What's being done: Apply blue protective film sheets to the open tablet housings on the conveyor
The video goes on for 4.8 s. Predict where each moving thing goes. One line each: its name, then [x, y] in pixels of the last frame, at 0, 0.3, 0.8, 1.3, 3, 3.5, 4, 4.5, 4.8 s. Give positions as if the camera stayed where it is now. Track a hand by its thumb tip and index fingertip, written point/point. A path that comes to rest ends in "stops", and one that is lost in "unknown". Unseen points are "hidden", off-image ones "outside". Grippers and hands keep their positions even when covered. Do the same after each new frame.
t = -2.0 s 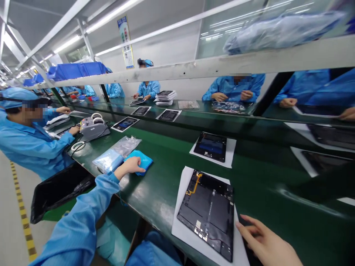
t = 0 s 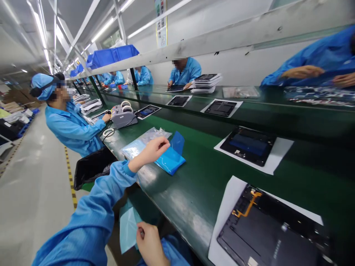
blue protective film sheet: [177, 143] [191, 166] [227, 222] [232, 237] hidden hidden [286, 249] stops
left hand: [169, 144]/[167, 148] [177, 160]/[174, 164] [211, 233]/[207, 236] [228, 235]/[244, 240] [229, 199]/[219, 198] [232, 208]/[227, 209] [236, 239]/[228, 233] stops

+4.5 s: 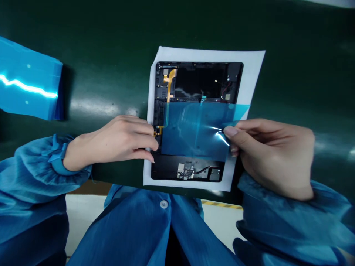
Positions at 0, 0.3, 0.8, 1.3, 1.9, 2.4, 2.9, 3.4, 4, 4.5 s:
blue protective film sheet: [199, 130] [199, 131] [199, 130] [195, 131] [195, 130] [221, 138] [212, 150] [193, 136] [190, 139] [190, 135]
left hand: [158, 159]/[152, 152] [158, 160]/[151, 152] [158, 159]/[151, 151] [158, 161]/[152, 151] [157, 160]/[151, 151] [173, 137]/[174, 130] [176, 128]/[201, 102] [157, 152]/[166, 80] [160, 153]/[171, 84] [158, 153]/[168, 80]
right hand: [220, 129]/[224, 127] [221, 129]/[224, 127] [220, 129]/[224, 127] [219, 130]/[221, 126] [219, 128]/[219, 125] [243, 115]/[240, 118] [209, 136]/[202, 127] [167, 159]/[164, 130] [196, 158]/[190, 142] [211, 156]/[206, 132]

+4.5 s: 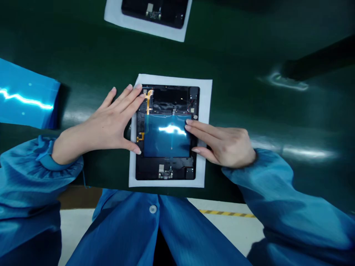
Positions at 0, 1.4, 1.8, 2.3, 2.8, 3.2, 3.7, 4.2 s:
black open tablet housing on white paper: [167, 132] [164, 140] [176, 73] outside outside stops
black open tablet housing on white paper: [154, 10] [154, 10] [154, 10] outside outside [172, 132] [175, 131] [177, 126]
blue protective film sheet: [168, 136] [166, 140] [179, 73] outside hidden hidden hidden hidden
blue protective film sheet: hidden hidden hidden hidden hidden hidden [19, 92] [71, 135]
left hand: [145, 153]/[149, 96] [166, 85]/[162, 84] outside outside [59, 26]/[53, 26] [84, 121]/[68, 114] [58, 106]/[43, 102] [56, 134]/[59, 137]
right hand: [188, 154]/[183, 135] [193, 145]/[208, 124] [221, 76]/[215, 96] [241, 6]/[240, 12] [168, 50]/[140, 74] [195, 138]/[187, 133] [198, 144]/[200, 128] [82, 188]/[87, 142]

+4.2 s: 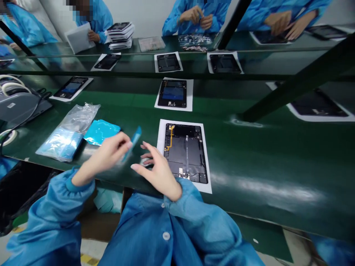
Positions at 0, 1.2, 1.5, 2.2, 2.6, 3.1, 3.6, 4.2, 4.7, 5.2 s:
blue protective film sheet: [131, 144] [118, 113] [135, 131] [163, 150] [191, 145] [188, 151] [190, 156] [189, 156] [188, 155] [186, 155]
left hand: [129, 141]/[125, 145] [114, 117]/[107, 123] [129, 139]/[121, 143] [156, 149]/[156, 143] [164, 149]/[164, 146] [162, 169]/[161, 167] [164, 165]/[161, 165] [164, 166]/[161, 165] stops
right hand: [134, 167]/[138, 147] [104, 187]/[108, 185] [97, 226]/[101, 223] [178, 154]/[172, 153] [202, 144]/[207, 144] [193, 149]/[200, 150] [196, 152]/[201, 153] [197, 153]/[201, 152] stops

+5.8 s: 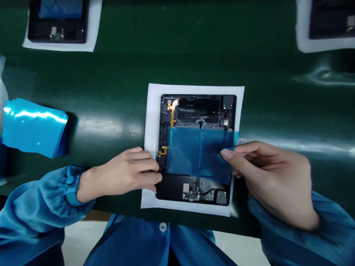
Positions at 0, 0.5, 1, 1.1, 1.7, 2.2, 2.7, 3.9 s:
blue protective film sheet: [200, 154] [200, 153] [195, 150] [195, 150] [195, 150] [195, 146] [196, 150] outside
left hand: [159, 185]/[157, 178] [158, 187]/[159, 178] [176, 147]/[181, 150] [179, 146]/[188, 150] [179, 143]/[196, 122] [164, 175]/[167, 111] [166, 177]/[169, 112] [164, 168]/[166, 107]
right hand: [220, 152]/[226, 153] [219, 153]/[226, 150] [228, 147]/[234, 137] [226, 147]/[233, 139] [219, 159]/[215, 149] [175, 169]/[171, 143] [187, 175]/[179, 161] [251, 154]/[236, 141]

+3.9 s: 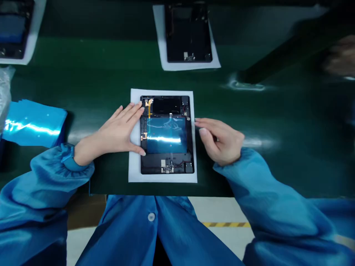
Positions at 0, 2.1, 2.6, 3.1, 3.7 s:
black open tablet housing on white paper: [187, 33] [187, 33] [148, 40] [160, 78] [178, 130]
blue protective film sheet: hidden hidden hidden [35, 122] [63, 155]
left hand: [147, 151]/[144, 106] [140, 131]/[140, 129] [140, 130]/[140, 125] [75, 126]/[59, 128] [56, 147]/[51, 154]
right hand: [199, 129]/[191, 123] [154, 41]/[160, 38] [166, 44]/[171, 46] unknown

